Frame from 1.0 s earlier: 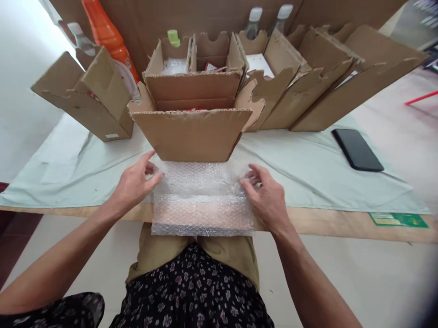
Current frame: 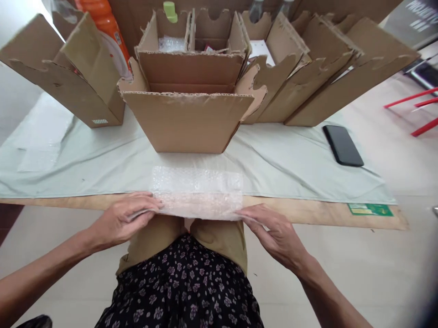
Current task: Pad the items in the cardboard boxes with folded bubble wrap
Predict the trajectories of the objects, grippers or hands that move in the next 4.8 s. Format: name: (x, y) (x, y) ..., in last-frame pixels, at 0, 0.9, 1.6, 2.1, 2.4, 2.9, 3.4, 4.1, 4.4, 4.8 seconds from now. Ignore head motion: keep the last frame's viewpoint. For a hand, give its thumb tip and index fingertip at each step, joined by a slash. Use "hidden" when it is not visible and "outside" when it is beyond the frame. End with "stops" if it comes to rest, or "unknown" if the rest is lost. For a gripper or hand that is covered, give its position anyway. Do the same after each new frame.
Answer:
bubble wrap sheet: (197, 193) (191, 184) (207, 173) (201, 162) (193, 171) (186, 204) (183, 205) (178, 189) (180, 187) (180, 184)
left hand: (149, 211)/(159, 211) (156, 183)/(149, 188) (160, 177)/(159, 163) (167, 169)/(164, 174) (159, 172)/(157, 173) (179, 162)/(185, 162) (167, 236)/(184, 203) (167, 208)/(170, 185) (174, 215)/(172, 197) (173, 191)/(177, 186)
right hand: (245, 214)/(233, 213) (227, 180)/(231, 182) (253, 166)/(255, 158) (240, 163)/(244, 150) (228, 176)/(236, 158) (200, 245)/(191, 226) (209, 243)/(193, 225) (204, 222)/(223, 185) (195, 215)/(184, 208) (197, 198)/(193, 190)

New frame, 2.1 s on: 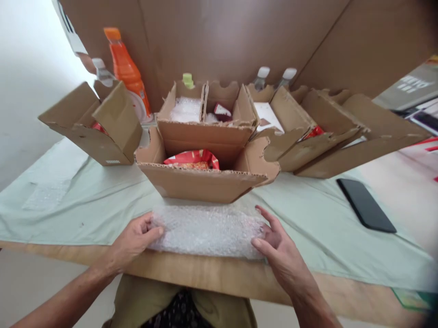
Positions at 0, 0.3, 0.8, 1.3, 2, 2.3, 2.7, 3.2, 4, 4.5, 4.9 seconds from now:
bubble wrap sheet: (207, 231) (198, 237) (187, 284) (184, 298) (179, 269) (181, 259) (182, 259) (174, 280) (204, 203) (220, 164) (223, 160)
left hand: (169, 227)/(165, 228) (161, 227)/(158, 224) (183, 215)/(189, 213) outside/(184, 278) (164, 274)/(171, 247) (170, 289)/(171, 267) (173, 252)/(178, 245) (175, 280)/(178, 259) (163, 181)/(174, 167) (171, 189)/(186, 187) (148, 194)/(120, 159)
right hand: (250, 229)/(253, 206) (236, 239)/(244, 213) outside/(190, 309) outside/(193, 313) (207, 311)/(232, 264) (196, 288)/(184, 276) (200, 271)/(197, 261) (194, 280)/(186, 273) unknown

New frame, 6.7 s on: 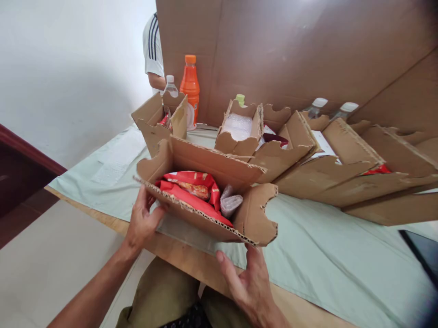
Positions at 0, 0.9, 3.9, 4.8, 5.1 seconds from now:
bubble wrap sheet: (112, 170) (112, 170) (112, 170) (121, 156) (122, 151)
cardboard box with red snack bags: (202, 199) (196, 173) (198, 137) stops
left hand: (168, 200)/(162, 181) (180, 208)/(180, 194) (162, 182)/(159, 168) (127, 164)/(122, 159) (127, 157)/(121, 154)
right hand: (222, 249)/(238, 218) (213, 212)/(210, 195) unknown

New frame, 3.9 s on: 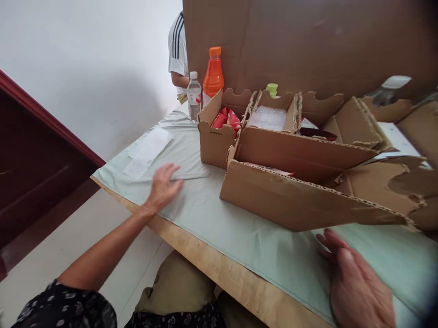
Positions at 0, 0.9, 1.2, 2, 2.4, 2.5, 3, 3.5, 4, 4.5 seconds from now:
bubble wrap sheet: (140, 162) (146, 154) (148, 149) (243, 305) (265, 314) (261, 303) (253, 277) (264, 306) (264, 286) (271, 323)
left hand: (182, 179)/(179, 166) (152, 162)/(148, 157) (151, 155)/(147, 152) (230, 286)/(220, 288) (247, 251)/(226, 244) (249, 243)/(237, 236) outside/(233, 289) (192, 278)/(202, 283) (211, 237)/(204, 220) (226, 229)/(230, 233)

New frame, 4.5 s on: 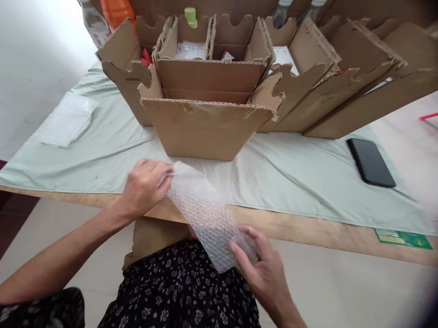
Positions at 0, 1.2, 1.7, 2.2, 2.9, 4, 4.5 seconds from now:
bubble wrap sheet: (204, 217) (202, 191) (199, 189) (200, 181) (210, 215) (225, 117) (224, 113)
cardboard box with assorted snack packets: (207, 114) (207, 114) (207, 114) (207, 114) (207, 114) (197, 104) (203, 106)
left hand: (171, 173)/(176, 175) (190, 217)/(194, 203) (188, 210)/(193, 204) (179, 196)/(177, 182) (204, 218)/(208, 190) (174, 130)/(183, 127) (167, 134)/(172, 108)
right hand: (229, 239)/(231, 230) (212, 232)/(204, 218) (210, 204)/(204, 204) (208, 196)/(203, 192) (218, 211)/(214, 206) (224, 115)/(228, 122) (238, 102)/(238, 112)

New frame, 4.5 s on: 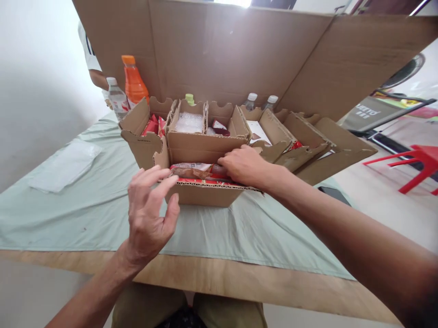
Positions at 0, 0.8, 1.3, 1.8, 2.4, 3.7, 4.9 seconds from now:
bubble wrap sheet: (218, 170) (247, 192) (247, 192) hidden hidden hidden hidden
cardboard box with assorted snack packets: (205, 175) (233, 205) (100, 180) (94, 153) (107, 132) (112, 131) (105, 131)
cardboard box with bubble-wrapped contents: (188, 119) (188, 119) (188, 119) (188, 119) (188, 119) (188, 119) (183, 134)
left hand: (172, 194)/(181, 178) (190, 235)/(181, 212) (70, 163)/(72, 164) (74, 156)/(86, 157) (102, 159)/(104, 144) (113, 159)/(105, 144) (108, 161)/(99, 148)
right hand: (229, 163)/(229, 171) (251, 232)/(259, 244) (127, 242)/(141, 192) (131, 205)/(122, 196) (129, 178)/(132, 158) (138, 137)/(137, 140) (179, 140)/(181, 138)

